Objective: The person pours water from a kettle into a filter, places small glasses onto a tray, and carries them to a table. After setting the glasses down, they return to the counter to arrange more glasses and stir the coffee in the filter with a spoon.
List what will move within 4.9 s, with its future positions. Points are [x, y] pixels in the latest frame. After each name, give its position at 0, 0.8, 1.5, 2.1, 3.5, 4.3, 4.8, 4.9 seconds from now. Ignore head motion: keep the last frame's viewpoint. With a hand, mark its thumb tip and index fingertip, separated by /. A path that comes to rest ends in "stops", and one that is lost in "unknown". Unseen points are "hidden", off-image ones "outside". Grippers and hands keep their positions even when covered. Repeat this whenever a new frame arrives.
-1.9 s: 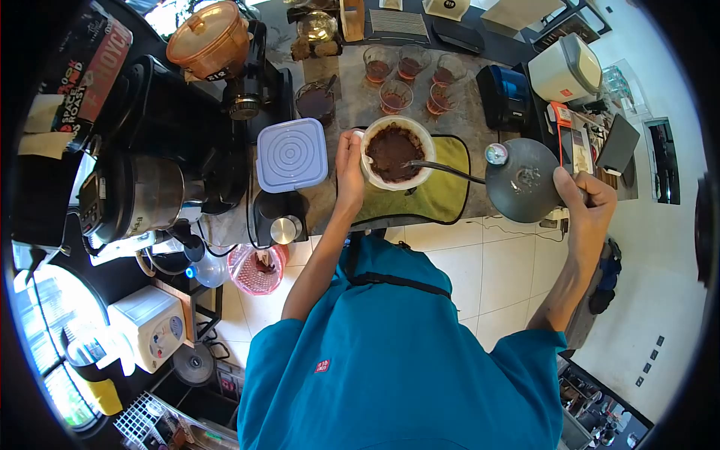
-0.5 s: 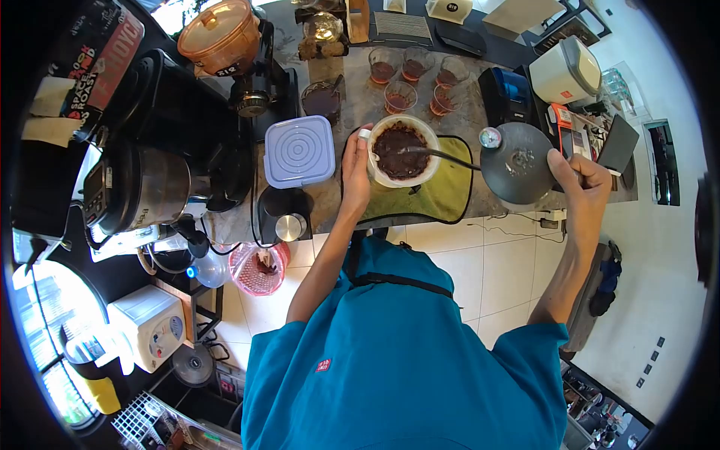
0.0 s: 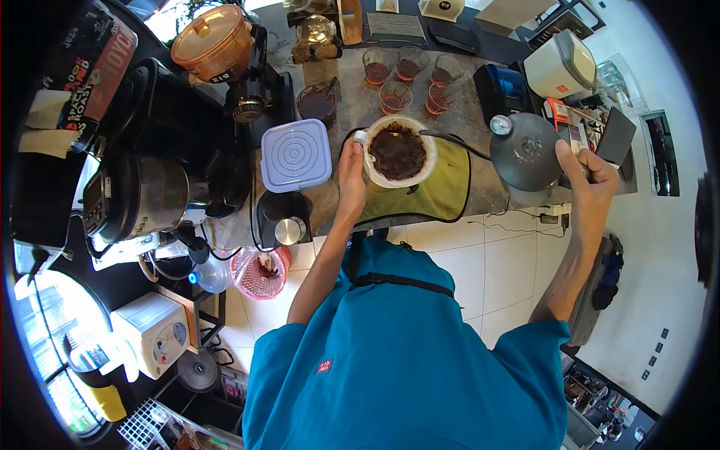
black gooseneck kettle: [526, 152] [526, 167] [513, 172] [516, 142] [515, 166] [494, 183] [460, 169] [457, 166]
left hand: [356, 145]/[366, 136] [349, 154]/[353, 140] [347, 165]/[356, 153] [351, 167]/[359, 156] unknown
right hand: [559, 145]/[575, 180] [556, 160]/[572, 195] [542, 161]/[559, 194] [547, 134]/[559, 169] [546, 159]/[558, 192] [540, 184]/[523, 187] [496, 179]/[480, 188] [490, 177]/[479, 199]

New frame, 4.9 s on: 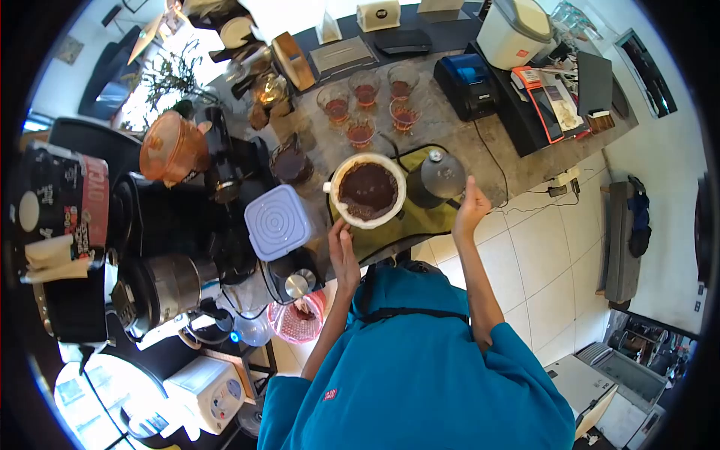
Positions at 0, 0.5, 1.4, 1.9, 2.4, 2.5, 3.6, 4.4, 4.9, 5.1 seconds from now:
round dark brown tray: hidden [614, 93] [614, 93] [614, 93] [610, 92] [610, 94] [616, 271] [541, 330] [444, 344] [434, 347]
left hand: [342, 233]/[343, 220] [448, 263]/[451, 268] [624, 240]/[623, 239] [645, 174]/[645, 174] [635, 162]/[633, 163] [639, 164]/[637, 165] [619, 317]/[609, 314] [493, 379]/[492, 374] [372, 377]/[381, 380] [359, 375]/[369, 376]
right hand: [472, 179]/[468, 204] [498, 204]/[495, 205] [626, 246]/[624, 246] [634, 191]/[633, 192] [618, 115]/[626, 117] [620, 118]/[628, 119] [634, 225]/[625, 222] [542, 291]/[528, 291] [438, 127]/[440, 90] [401, 126]/[403, 84]

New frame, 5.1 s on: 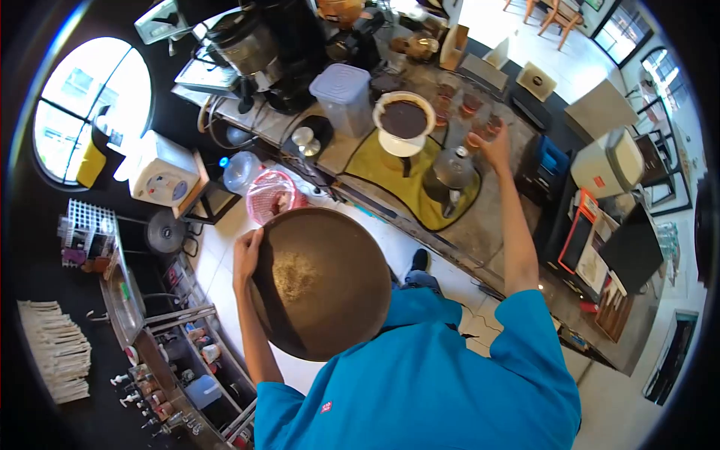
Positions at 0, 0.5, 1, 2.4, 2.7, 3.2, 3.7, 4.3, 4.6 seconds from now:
round dark brown tray: [319, 283] [314, 272] [325, 257] [333, 271] [331, 272] [331, 269] [327, 274] [333, 271] [339, 273]
small ribbed glass of coffee: [478, 135] [487, 120] [330, 212] [302, 249] [303, 248] [315, 236] [301, 246] [300, 246] [302, 254]
small smooth glass of coffee: [494, 123] [494, 123] [494, 123] [498, 122] [502, 124] [320, 286] [284, 306] [297, 304] [305, 312]
left hand: [258, 229]/[261, 243] [257, 218]/[261, 227] [273, 198]/[274, 207] [269, 223]/[272, 227] [268, 221]/[270, 227] [274, 213]/[276, 220] [267, 223]/[269, 228] [269, 222]/[269, 231] [270, 232]/[273, 239]
right hand: [470, 135]/[499, 117] [471, 123]/[497, 104] [326, 233]/[314, 193] [494, 127]/[504, 105] [497, 132]/[508, 102] [330, 304]/[296, 270] [296, 321]/[270, 297] [477, 103]/[478, 83] [441, 126]/[447, 93]

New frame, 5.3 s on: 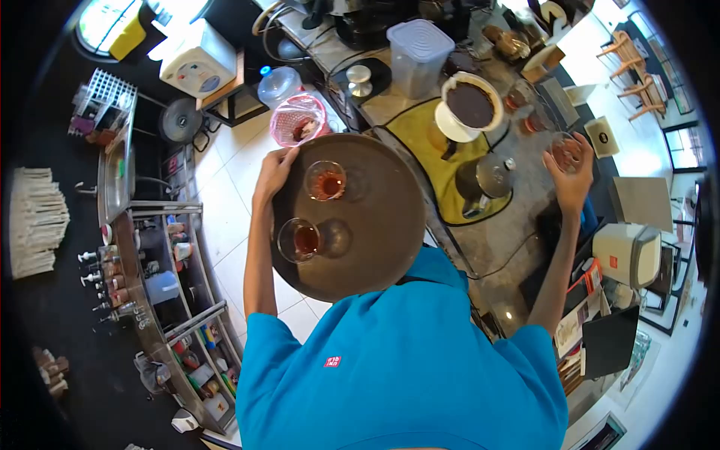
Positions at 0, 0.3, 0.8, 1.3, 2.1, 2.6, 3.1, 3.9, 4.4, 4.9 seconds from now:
round dark brown tray: [347, 218] [344, 216] [337, 219] [341, 222] [348, 215] [344, 217] [330, 220] [323, 228] [330, 230] [337, 220]
small ribbed glass of coffee: [325, 181] [334, 177] [323, 182] [319, 186] [337, 180] [345, 183] [329, 188] [305, 196] [307, 204] [320, 186]
small smooth glass of coffee: [300, 240] [302, 233] [293, 239] [292, 244] [307, 239] [311, 234] [308, 236] [280, 253] [289, 261] [294, 246]
small ribbed glass of coffee: [567, 154] [432, 200] [340, 228] [346, 228] [366, 225] [368, 227] [362, 228] [333, 237] [337, 242] [350, 228]
small smooth glass of coffee: [534, 120] [534, 120] [534, 120] [534, 120] [573, 99] [292, 159] [274, 196] [264, 206] [269, 217] [279, 198]
small smooth glass of coffee: [516, 98] [516, 98] [516, 98] [516, 98] [516, 98] [516, 98] [516, 98] [516, 98] [520, 92] [543, 112]
left hand: [295, 149]/[295, 154] [305, 144]/[303, 147] [291, 148]/[292, 150] [294, 151]/[294, 157] [304, 144]/[303, 151] [305, 144]/[311, 151] [294, 145]/[294, 161] [278, 160]/[282, 172] [281, 169]/[285, 178] [290, 155]/[295, 159]
right hand: [546, 154]/[572, 133] [418, 217]/[437, 161] [341, 253]/[331, 206] [550, 121]/[571, 108] [564, 105]/[580, 76] [300, 183]/[264, 134] [285, 213]/[251, 189] [548, 85]/[555, 77] [508, 86]/[532, 78] [537, 113]/[555, 89]

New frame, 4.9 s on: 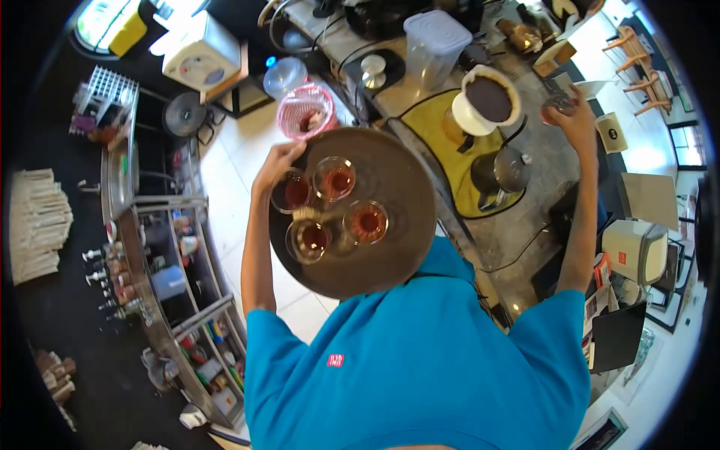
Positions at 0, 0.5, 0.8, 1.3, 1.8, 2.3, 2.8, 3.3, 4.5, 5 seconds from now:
round dark brown tray: [352, 213] [360, 211] [356, 213] [358, 223] [366, 248] [411, 344] [467, 423] outside outside [598, 418]
small ribbed glass of coffee: [334, 179] [352, 174] [354, 178] [354, 192] [367, 223] [430, 333] [491, 425] outside [571, 449] [606, 415]
small smooth glass of coffee: [308, 240] [313, 229] [311, 229] [306, 237] [317, 267] [376, 355] [455, 431] outside outside [597, 425]
small ribbed glass of coffee: [366, 222] [374, 225] [372, 230] [365, 245] [374, 277] [421, 371] [465, 446] outside outside [599, 428]
small smooth glass of coffee: [291, 191] [305, 177] [306, 177] [308, 185] [321, 214] [398, 328] [487, 422] outside [576, 446] [607, 414]
small smooth glass of coffee: [558, 108] [457, 174] [389, 197] [399, 211] [410, 245] [456, 353] [487, 441] outside outside [605, 421]
left hand: [303, 147]/[308, 151] [325, 137]/[328, 140] [326, 135]/[330, 140] [339, 143]/[330, 153] [318, 178]/[327, 180] [373, 314]/[389, 309] [487, 418]/[494, 411] outside [577, 444]/[579, 440] [607, 414]/[610, 408]
right hand: [552, 109]/[569, 85] [456, 197]/[456, 135] [392, 220]/[374, 163] [434, 235]/[446, 213] [447, 279]/[458, 262] [468, 378]/[476, 364] outside/[485, 444] outside outside [599, 431]/[601, 426]

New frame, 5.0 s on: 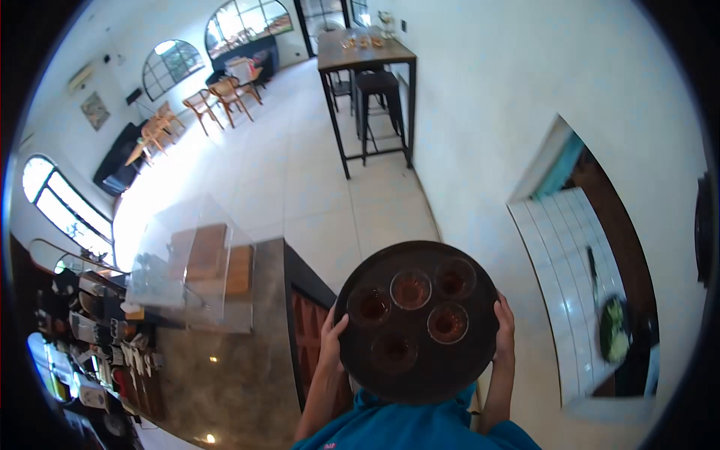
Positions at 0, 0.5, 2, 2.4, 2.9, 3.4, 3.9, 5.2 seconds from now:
round dark brown tray: [416, 322] [360, 191] [331, 75] [342, 74] [344, 63] stops
small ribbed glass of coffee: [411, 289] [344, 163] [339, 59] [352, 60] [352, 52] [350, 47] [350, 47] [347, 35]
small smooth glass of coffee: [394, 351] [349, 201] [320, 64] [330, 62] [331, 52] stops
small ribbed glass of coffee: [448, 323] [375, 166] [334, 61] [341, 63] [343, 52] [342, 52] [342, 52] hidden
small smooth glass of coffee: [369, 306] [317, 176] [327, 58] [343, 57] [343, 50] [340, 42] [347, 19] [366, 26]
small smooth glass of coffee: [454, 279] [369, 142] [344, 52] [352, 53] [352, 42] [351, 37] [365, 32] [360, 29]
left hand: [348, 316]/[347, 298] [301, 187]/[301, 186] [312, 57]/[315, 55] [330, 53]/[335, 51] [333, 46]/[340, 39] [335, 46]/[347, 37] [344, 23]/[354, 14] [358, 30]/[365, 24]
right hand: [497, 297]/[490, 283] [402, 151]/[401, 147] [348, 69]/[355, 69] [350, 73]/[357, 73] [357, 59]/[365, 58] [350, 45]/[364, 40] [366, 38]/[377, 32] [343, 36]/[352, 31]

